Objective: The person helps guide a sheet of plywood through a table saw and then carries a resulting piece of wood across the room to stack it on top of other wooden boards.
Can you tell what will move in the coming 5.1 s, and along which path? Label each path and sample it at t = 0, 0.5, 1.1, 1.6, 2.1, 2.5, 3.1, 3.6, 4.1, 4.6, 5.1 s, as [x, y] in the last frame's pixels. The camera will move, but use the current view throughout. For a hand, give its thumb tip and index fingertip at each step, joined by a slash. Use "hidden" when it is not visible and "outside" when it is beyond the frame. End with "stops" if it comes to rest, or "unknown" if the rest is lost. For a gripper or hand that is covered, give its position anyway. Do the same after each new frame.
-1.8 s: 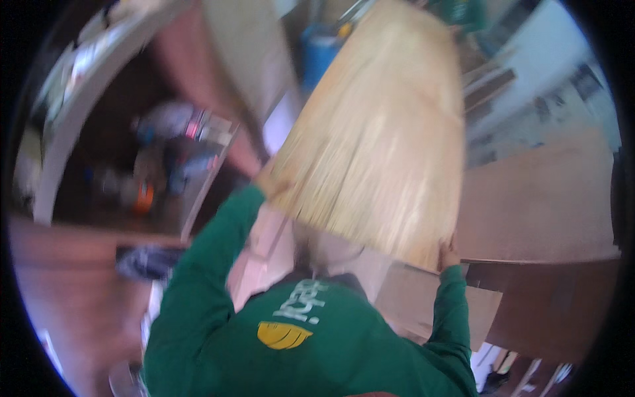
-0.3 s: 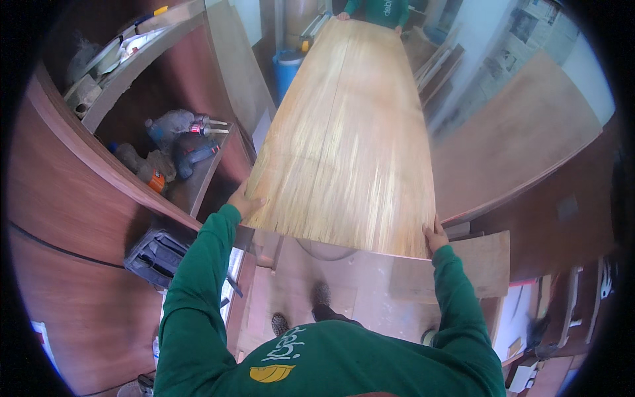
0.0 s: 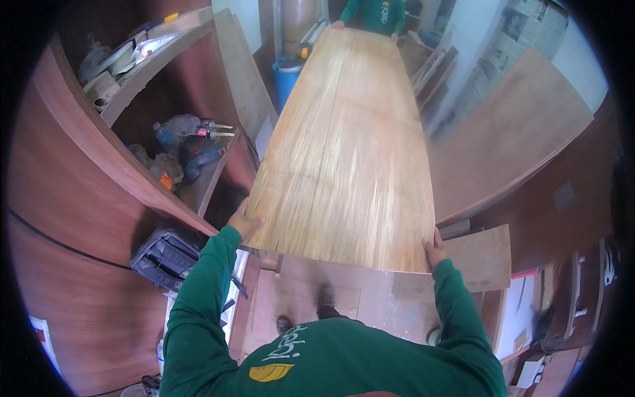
large plywood sheet: [349, 151] [342, 175] [331, 195] [334, 235] [322, 275] [312, 310] [362, 260] [367, 220] [372, 152] [430, 178] [430, 178]
long plywood strip: hidden hidden hidden hidden hidden hidden [254, 291] [246, 297] [249, 302] [256, 309] [251, 352]
left hand: [265, 220]/[256, 198] [255, 252]/[243, 228] [252, 267]/[238, 242] [245, 296]/[232, 268] [241, 326]/[227, 298] [236, 345]/[222, 317] [227, 382]/[218, 361] [216, 389]/[206, 385] outside outside outside
right hand: [425, 241]/[433, 228] [423, 270]/[433, 257] [423, 279]/[432, 265] [422, 310]/[434, 296] [419, 337]/[431, 323] [416, 355]/[429, 341] [412, 361]/[423, 347] [419, 310]/[432, 296] [424, 229]/[427, 226] [295, 251]/[284, 250] [280, 335]/[272, 330]

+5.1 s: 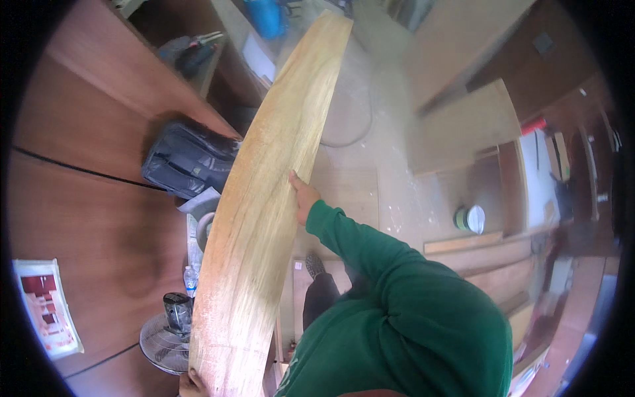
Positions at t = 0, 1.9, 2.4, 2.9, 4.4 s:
long plywood strip: [263, 198] [270, 254] [378, 290] [397, 286] [457, 294]
right hand: [292, 172]/[284, 177] [387, 278]/[381, 270] [457, 290]/[454, 287] [460, 274]/[460, 278] [371, 350]/[371, 351]

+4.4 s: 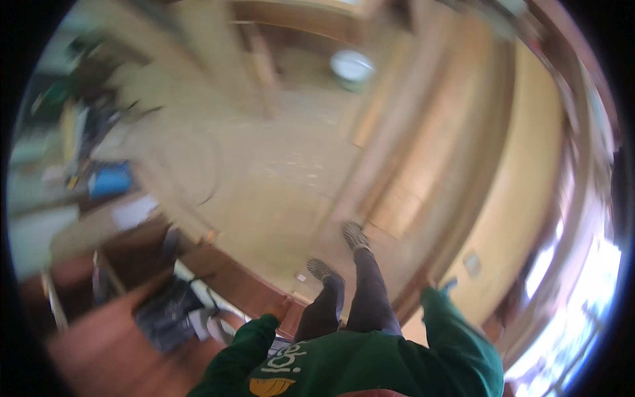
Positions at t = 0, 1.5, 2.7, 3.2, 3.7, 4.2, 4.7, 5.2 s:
large plywood sheet: [50, 137] [50, 137] [48, 149] [57, 144] [56, 146] [54, 150] [52, 155] [53, 163]
left hand: [293, 306]/[287, 300] [155, 217]/[161, 224] [72, 174]/[74, 181] [73, 168]/[74, 173] [76, 171]/[76, 173] [77, 176]/[77, 179] [82, 186]/[81, 186] [87, 197]/[86, 198]
right hand: [413, 283]/[417, 280] [257, 104]/[271, 99] [76, 118]/[82, 111] [81, 124]/[82, 114] [80, 125]/[82, 117] [82, 128]/[83, 119] [86, 134]/[88, 124] [85, 140]/[87, 129]

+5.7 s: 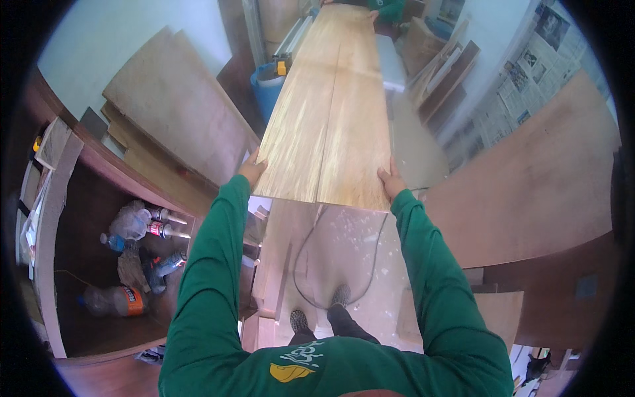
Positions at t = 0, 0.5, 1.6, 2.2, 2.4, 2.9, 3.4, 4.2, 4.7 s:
large plywood sheet: [330, 104] [331, 104] [322, 166] [313, 219] [320, 221] [308, 224] [304, 283] [294, 334] [285, 365]
left hand: [267, 162]/[261, 148] [268, 162]/[261, 149] [249, 249]/[245, 228] [239, 288]/[231, 267] [242, 280]/[235, 259] [231, 288]/[226, 269] [235, 328]/[229, 309] [231, 364]/[220, 345] [229, 373]/[220, 358]
right hand: [380, 170]/[391, 159] [381, 171]/[392, 159] [378, 264]/[393, 242] [369, 312]/[386, 289] [373, 309]/[390, 287] [364, 310]/[380, 287] [363, 353]/[380, 332] [357, 384]/[377, 363] unknown

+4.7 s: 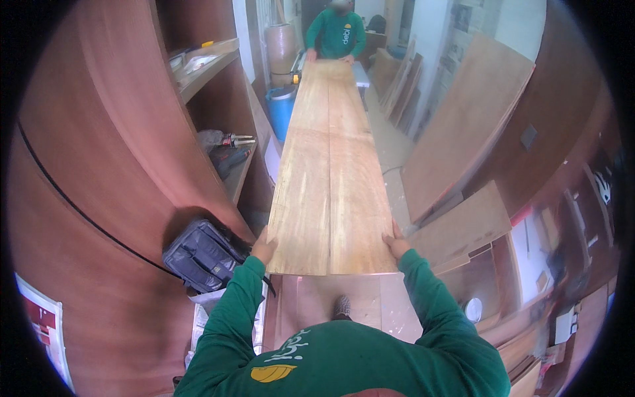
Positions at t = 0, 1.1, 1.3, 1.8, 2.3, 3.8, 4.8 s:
large plywood sheet: [329, 164] [364, 212] [360, 215] [358, 223] [361, 222] [324, 51] [324, 51]
long plywood strip: hidden [302, 217] [301, 221] [300, 249] [300, 257] [297, 240] [352, 231]
left hand: [275, 239]/[268, 226] [269, 315]/[261, 297] [268, 333]/[259, 316] [270, 373]/[262, 358] [272, 371]/[264, 356] [243, 357]/[245, 362] [249, 387]/[243, 384]

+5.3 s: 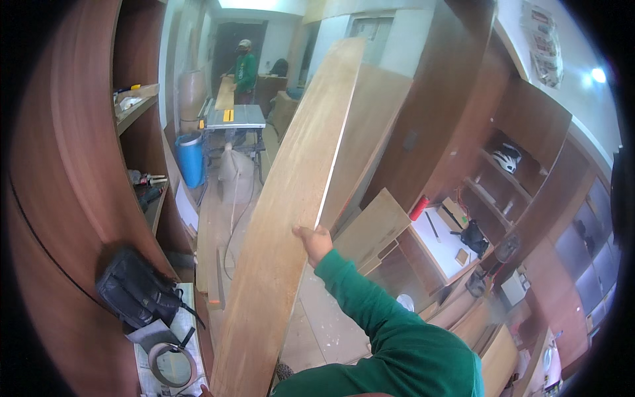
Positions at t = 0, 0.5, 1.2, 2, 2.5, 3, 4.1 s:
long plywood strip: [290, 208] [339, 216] [415, 318] [402, 370] [402, 377] [386, 376] [423, 369]
left hand: [208, 380]/[206, 380] [214, 367]/[214, 366] [219, 349]/[227, 356] [223, 362]/[211, 355] [249, 360]/[243, 352] [287, 374]/[282, 381] [351, 394]/[340, 396]
right hand: [296, 229]/[295, 226] [336, 277]/[338, 268] [467, 348]/[470, 338] [431, 376]/[415, 375] [424, 377]/[410, 373] [417, 374]/[411, 380] outside

